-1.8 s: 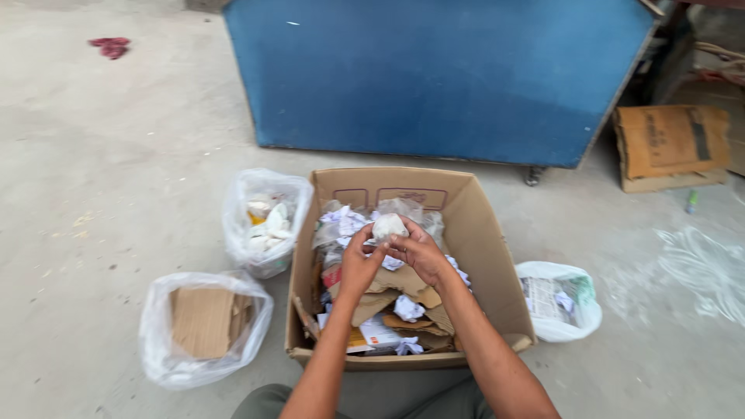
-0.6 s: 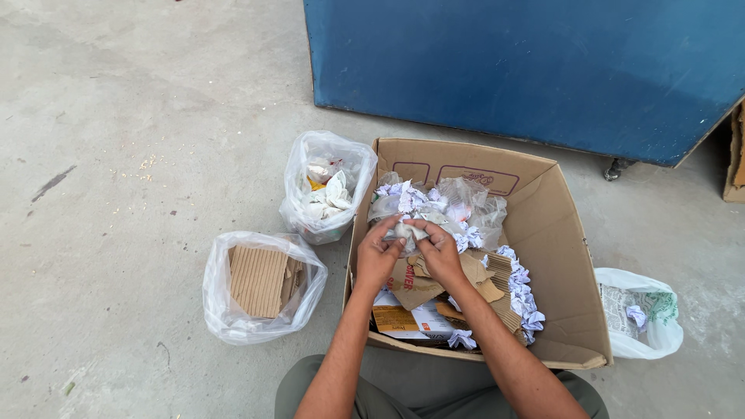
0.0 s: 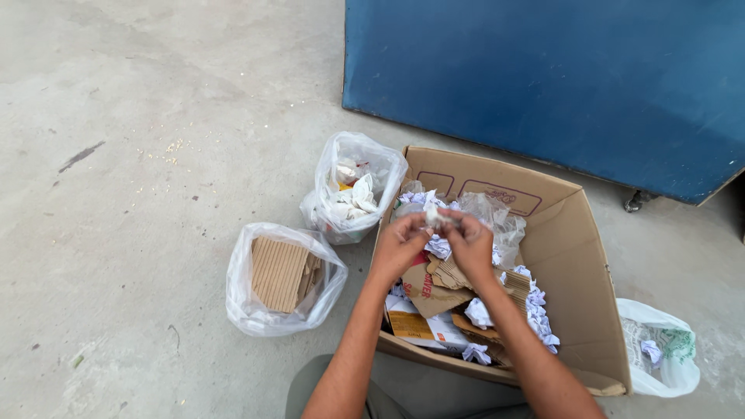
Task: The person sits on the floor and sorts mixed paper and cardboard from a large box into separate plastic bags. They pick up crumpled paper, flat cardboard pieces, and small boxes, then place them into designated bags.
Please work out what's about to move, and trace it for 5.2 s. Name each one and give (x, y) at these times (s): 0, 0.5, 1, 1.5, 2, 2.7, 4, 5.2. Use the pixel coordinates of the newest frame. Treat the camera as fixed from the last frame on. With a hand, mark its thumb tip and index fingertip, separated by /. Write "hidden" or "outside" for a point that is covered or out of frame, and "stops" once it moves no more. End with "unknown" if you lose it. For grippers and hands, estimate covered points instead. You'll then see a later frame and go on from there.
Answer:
crumpled white tissue wad: (433, 216) (358, 170) hidden hidden hidden hidden hidden hidden
crumpled white paper ball: (483, 254) (483, 254) (483, 254) (483, 254) (477, 256) (492, 251) (663, 331) (637, 334)
left hand: (432, 231)/(436, 218) (347, 210)/(332, 194) (337, 210)/(329, 183) (361, 196)/(344, 175) (461, 263)/(448, 230) (456, 256)/(445, 247) (693, 339)/(677, 330) (616, 315)/(611, 306)
right hand: (443, 223)/(439, 210) (357, 178)/(357, 168) (339, 192)/(342, 186) (441, 189)/(442, 178) (475, 263)/(494, 239) (500, 258)/(502, 244) (691, 352)/(696, 328) (650, 344)/(673, 328)

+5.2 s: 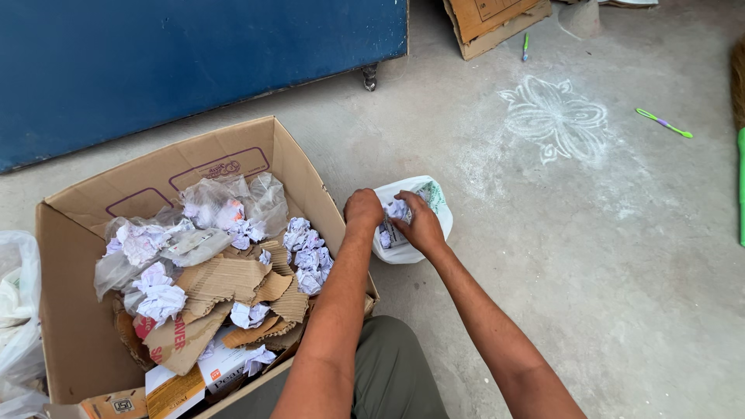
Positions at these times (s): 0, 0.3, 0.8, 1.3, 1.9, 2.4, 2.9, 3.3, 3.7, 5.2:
white plastic bag with newspaper: (412, 220) (415, 216) (417, 217) (410, 216) (404, 215) (410, 215) (420, 224) (405, 230) (409, 229) (400, 232)
left hand: (374, 208)/(370, 201) (375, 201)/(378, 193) (380, 195)/(382, 178) (385, 195)/(380, 180) (375, 197)/(371, 188) (378, 204)/(368, 182) (388, 206)/(374, 179) (439, 260)/(431, 247) (416, 297)/(413, 288) (275, 254)/(271, 244)
right hand: (390, 223)/(398, 198) (401, 234)/(406, 214) (401, 215)/(412, 194) (389, 219)/(385, 211) (402, 237)/(405, 194) (432, 231)/(458, 214) (457, 228)/(443, 235) (431, 213)/(440, 198) (422, 187)/(416, 178) (297, 244)/(289, 223)

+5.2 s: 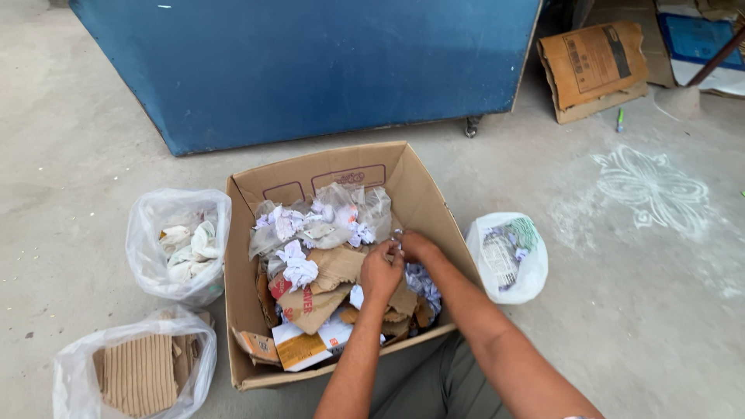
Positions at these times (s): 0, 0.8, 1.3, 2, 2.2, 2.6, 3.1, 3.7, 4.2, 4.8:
clump of crumpled white paper: (396, 244) (461, 212) (526, 241) (493, 245) (496, 232) stops
bunch of torn brown cardboard pieces: (335, 268) (335, 268) (335, 268) (335, 268) (335, 268) (335, 268) (335, 268) (345, 261) (340, 260) (296, 213)
left hand: (400, 251)/(396, 242) (464, 223)/(454, 196) (534, 253)/(517, 230) (509, 268)/(498, 247) (511, 269)/(498, 247) (537, 262)/(522, 234) (395, 260)/(377, 239) (344, 285)/(331, 261) (338, 286)/(326, 260) (293, 236)/(278, 234)
right hand: (396, 253)/(392, 233) (472, 207)/(457, 196) (542, 229)/(528, 229) (508, 233)/(513, 229) (511, 240)/(515, 229) (521, 213)/(526, 201) (403, 234)/(413, 228) (407, 276)/(410, 256) (402, 268)/(398, 261) (324, 221)/(328, 212)

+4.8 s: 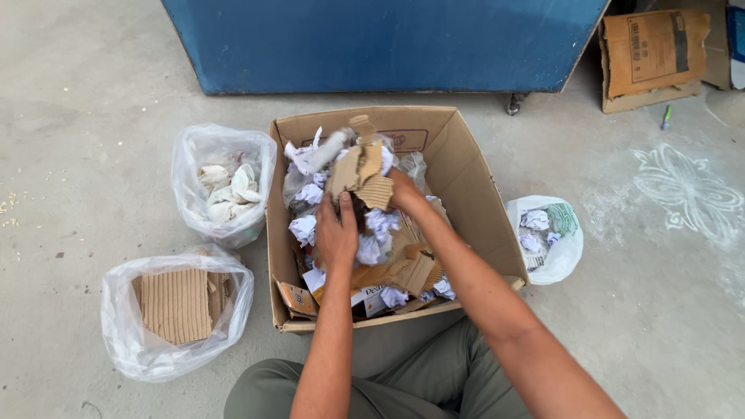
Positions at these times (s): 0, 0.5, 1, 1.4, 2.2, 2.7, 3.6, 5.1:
bunch of torn brown cardboard pieces: (357, 171) (332, 196) (359, 195) (362, 198) (376, 231) (376, 231) (365, 222) (361, 232)
flattened white and orange soap carton: (359, 294) (359, 294) (359, 294) (359, 294) (412, 254) (441, 207) (448, 217) (310, 200)
left hand: (345, 196)/(325, 192) (327, 219)/(307, 207) (357, 232)/(331, 220) (363, 259)/(329, 231) (371, 286)/(364, 254) (397, 264)/(382, 222) (359, 239)/(352, 220) (333, 224)/(332, 218)
right hand: (371, 185)/(374, 177) (378, 214)/(371, 199) (401, 228)/(420, 195) (405, 242)/(420, 226) (413, 212)/(412, 214) (463, 168)/(462, 155) (474, 170)/(470, 170) (361, 247)/(364, 235)

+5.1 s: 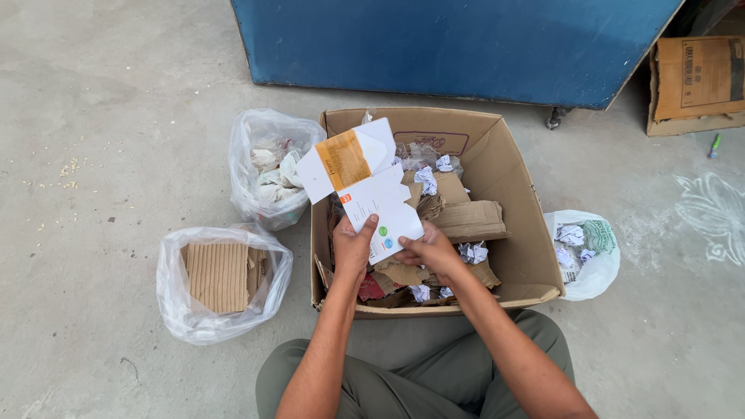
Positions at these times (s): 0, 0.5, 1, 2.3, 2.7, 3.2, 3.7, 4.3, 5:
flattened white and orange soap carton: (362, 189) (403, 212) (393, 228) (392, 227) (322, 282) (261, 311) (235, 281) (224, 268) (213, 269)
clear plastic bag with cardboard: (222, 282) (222, 282) (222, 282) (222, 282) (222, 282) (222, 282) (223, 270) (215, 272) (206, 277)
left hand: (375, 215)/(374, 209) (382, 223)/(354, 202) (377, 213)/(364, 193) (357, 200)/(367, 199) (284, 245)/(293, 238) (208, 287)/(236, 298) (182, 294)/(184, 285) (191, 321)/(188, 308) (184, 320)/(188, 308)
right hand: (399, 239)/(401, 229) (410, 236)/(412, 225) (399, 255)/(398, 244) (394, 233)/(403, 172) (327, 285)/(317, 217) (266, 306)/(255, 267) (248, 274)/(251, 249) (233, 256)/(246, 228) (220, 265)/(245, 241)

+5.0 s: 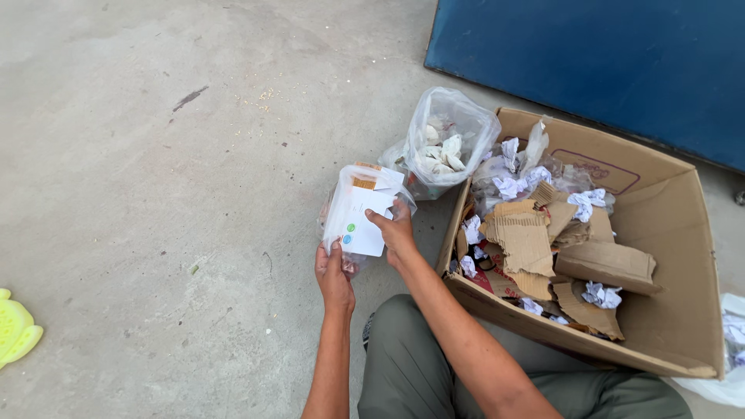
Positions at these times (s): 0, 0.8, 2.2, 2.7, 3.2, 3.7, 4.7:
flattened white and orange soap carton: (365, 213) (383, 215) (441, 204) (532, 264) (544, 280) (531, 283) (541, 289)
clear plastic bag with cardboard: (363, 216) (368, 221) (386, 244) stops
left hand: (335, 244)/(339, 236) (330, 243)/(316, 235) (427, 224)/(426, 222) (501, 273)/(494, 271) (523, 290)/(515, 275) (524, 282)/(525, 258) (515, 280)/(501, 223)
right hand: (369, 213)/(390, 201) (401, 220)/(395, 220) (448, 250)/(478, 210) (554, 253)/(558, 213) (558, 222)/(548, 192) (538, 226)/(538, 212) (520, 282)/(540, 215)

